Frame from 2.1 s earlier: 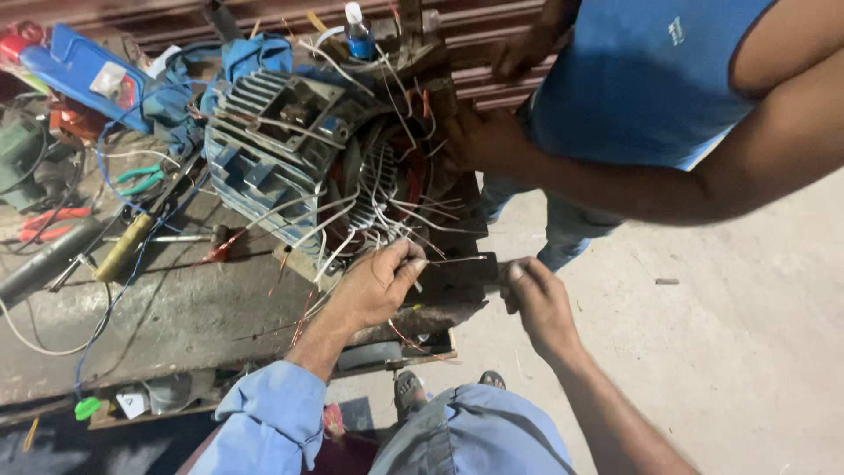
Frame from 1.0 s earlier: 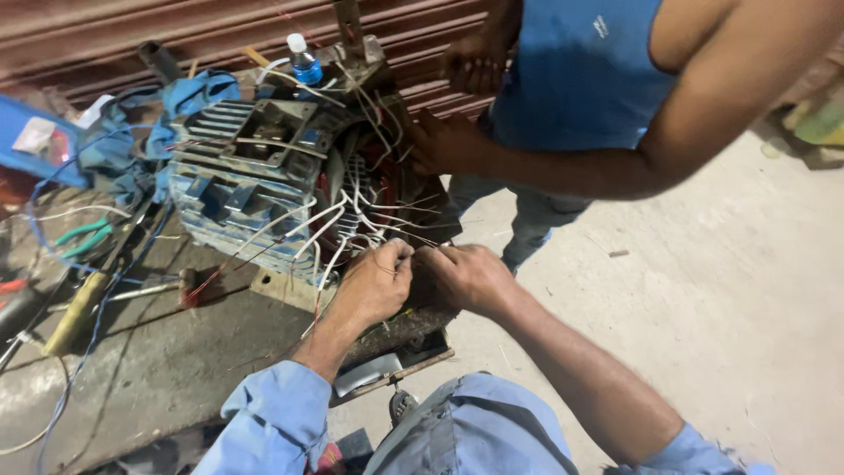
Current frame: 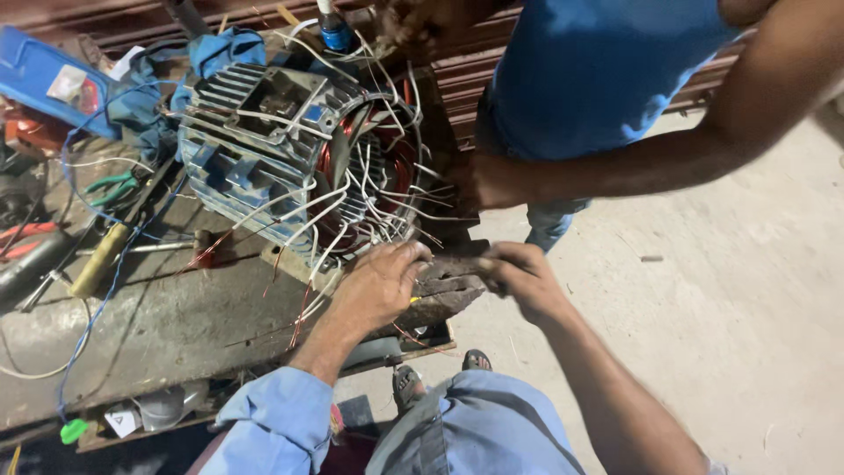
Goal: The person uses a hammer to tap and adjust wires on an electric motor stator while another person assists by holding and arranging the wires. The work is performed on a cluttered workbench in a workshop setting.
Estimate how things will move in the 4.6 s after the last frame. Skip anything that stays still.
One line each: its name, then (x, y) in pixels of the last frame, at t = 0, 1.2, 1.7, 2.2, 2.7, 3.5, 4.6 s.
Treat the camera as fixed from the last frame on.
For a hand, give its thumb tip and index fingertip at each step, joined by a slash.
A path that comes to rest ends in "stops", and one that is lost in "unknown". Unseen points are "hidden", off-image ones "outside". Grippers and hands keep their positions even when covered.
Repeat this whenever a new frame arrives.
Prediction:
flat dark metal scraper blade: (472, 264) hidden (461, 283) (502, 295) (506, 346) (486, 389) (475, 298)
white-sleeved copper lead wire: (419, 264) (435, 275) (437, 273) (436, 269) (425, 304) (422, 306) (429, 267)
left hand: (417, 269)/(422, 256) (428, 276)/(430, 265) (425, 276)/(431, 264) (418, 276)/(430, 265) (406, 288)/(429, 268) (405, 286)/(422, 270) (410, 276)/(427, 254)
right hand: (482, 262)/(481, 271) (501, 295)/(503, 286) (450, 289)/(453, 275) (486, 292)/(500, 292) (471, 304)/(455, 306) (455, 345)/(448, 348) (466, 295)/(458, 285)

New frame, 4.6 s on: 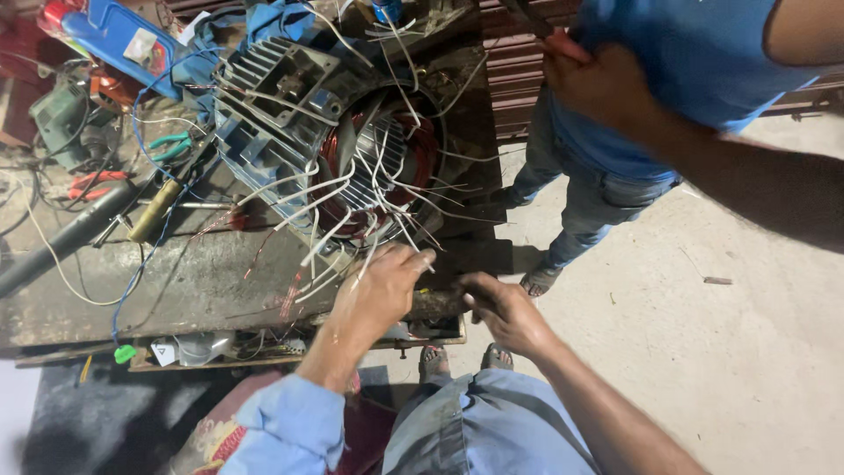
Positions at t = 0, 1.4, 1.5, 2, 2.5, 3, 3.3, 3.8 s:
flat dark metal scraper blade: (477, 303) hidden hidden hidden (479, 320) (504, 254) (497, 289) (488, 341)
left hand: (408, 273)/(429, 253) (392, 273)/(413, 257) (400, 276)/(419, 265) (395, 269)/(413, 249) (389, 275)/(407, 254) (401, 280)/(421, 258) (392, 277)/(404, 257) (395, 276)/(419, 251)
right hand: (467, 300)/(462, 287) (472, 302)/(485, 304) (453, 307)/(479, 286) (455, 312)/(469, 299) (474, 294)/(474, 310) (433, 290)/(442, 283) (449, 308)/(458, 315) (488, 297)/(477, 310)

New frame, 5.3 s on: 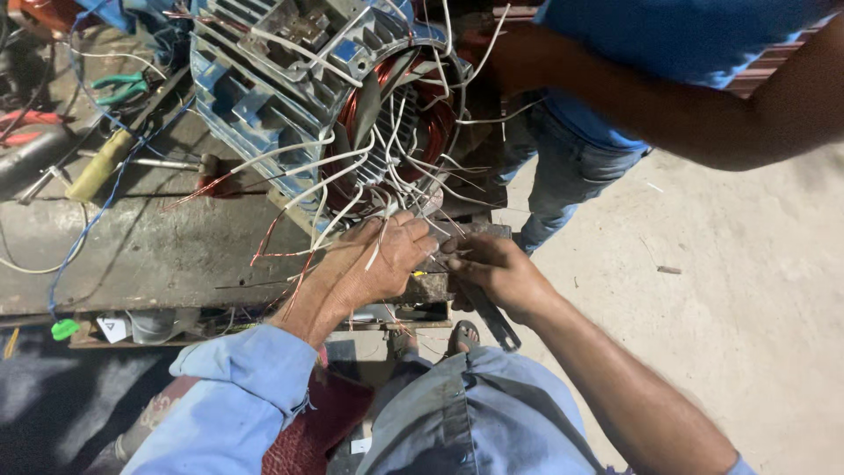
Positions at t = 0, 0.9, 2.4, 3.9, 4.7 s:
flat dark metal scraper blade: (488, 311) (505, 319) (435, 242) (467, 292) hidden
white-sleeved copper lead wire: (435, 253) (436, 253) (427, 232) (425, 239) (427, 224)
left hand: (385, 253)/(417, 241) (405, 262)/(418, 247) (419, 240)/(410, 234) (409, 238)/(423, 232) (425, 227)/(423, 223)
right hand: (452, 267)/(445, 259) (462, 280)/(456, 281) (439, 266)/(443, 245) (438, 253)/(431, 243) (458, 244)/(462, 225)

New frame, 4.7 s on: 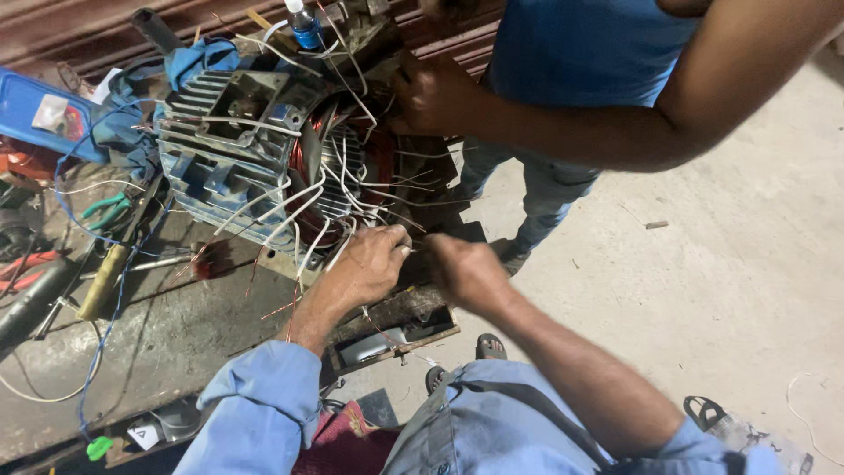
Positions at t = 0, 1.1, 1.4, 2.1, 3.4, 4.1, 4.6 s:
flat dark metal scraper blade: hidden hidden hidden (442, 306) (510, 272) hidden hidden
white-sleeved copper lead wire: (406, 248) (412, 252) (415, 258) (415, 250) (426, 252) (396, 242) (397, 247)
right hand: (438, 257)/(436, 239) (424, 269)/(439, 254) (460, 283)/(469, 262) (431, 250)/(425, 275) (482, 269)/(489, 259) (445, 250)/(432, 217) (442, 260)/(429, 235)

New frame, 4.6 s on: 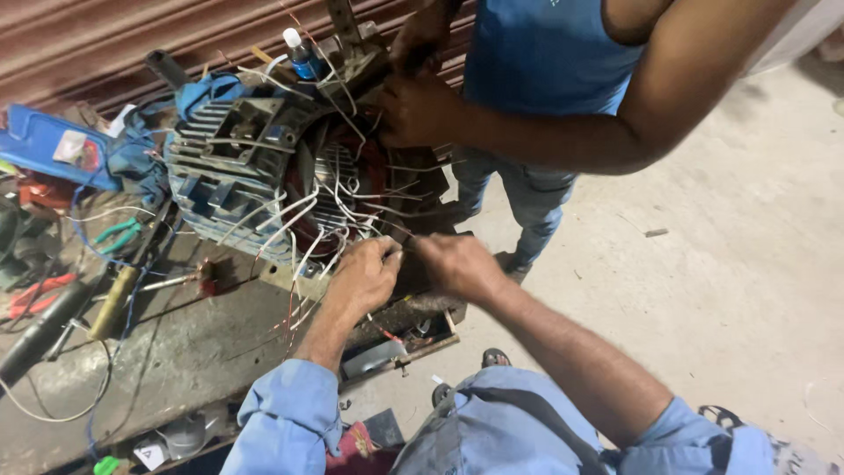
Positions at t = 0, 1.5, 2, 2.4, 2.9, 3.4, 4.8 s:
white-sleeved copper lead wire: (393, 251) (408, 259) (369, 263) (359, 300) (345, 304) (348, 306) hidden
white-sleeved copper lead wire: hidden hidden hidden hidden hidden (401, 275) (378, 244)
left hand: (396, 256)/(394, 249) (395, 261)/(404, 257) (387, 275)/(379, 268) (376, 281)/(378, 273) (339, 332)/(329, 326) (409, 289)/(402, 279) (390, 243)/(379, 238)
right hand: (436, 263)/(423, 239) (432, 279)/(440, 255) (512, 278)/(503, 269) (510, 283)/(495, 274) (523, 277)/(515, 275) (527, 285)/(507, 273) (522, 286)/(510, 282)

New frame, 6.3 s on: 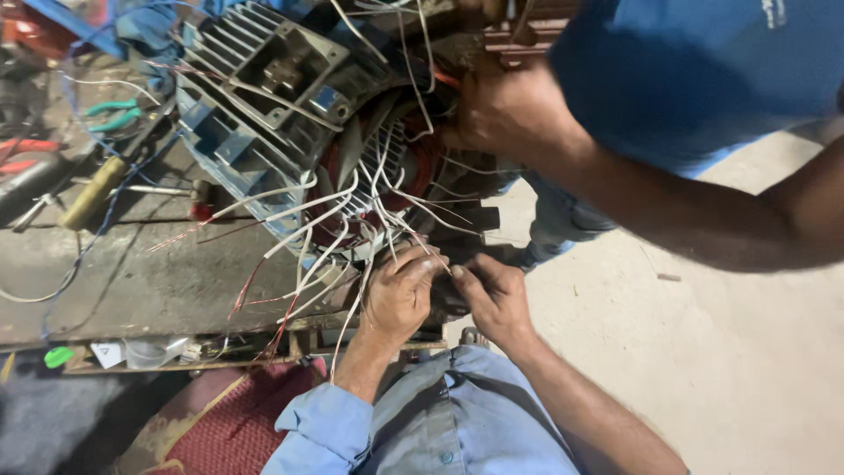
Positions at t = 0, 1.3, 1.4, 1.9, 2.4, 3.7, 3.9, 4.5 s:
left hand: (433, 267)/(443, 259) (441, 264)/(448, 256) (442, 264)/(446, 257) (436, 265)/(443, 257) (433, 267)/(438, 257) (421, 279)/(438, 254) (419, 277)/(436, 252) (435, 264)/(443, 253)
right hand: (464, 275)/(470, 286) (479, 272)/(473, 288) (510, 283)/(505, 300) (498, 306)/(507, 296) (473, 275)/(465, 275) (468, 295)/(478, 270) (455, 269)/(445, 263) (471, 276)/(465, 295)

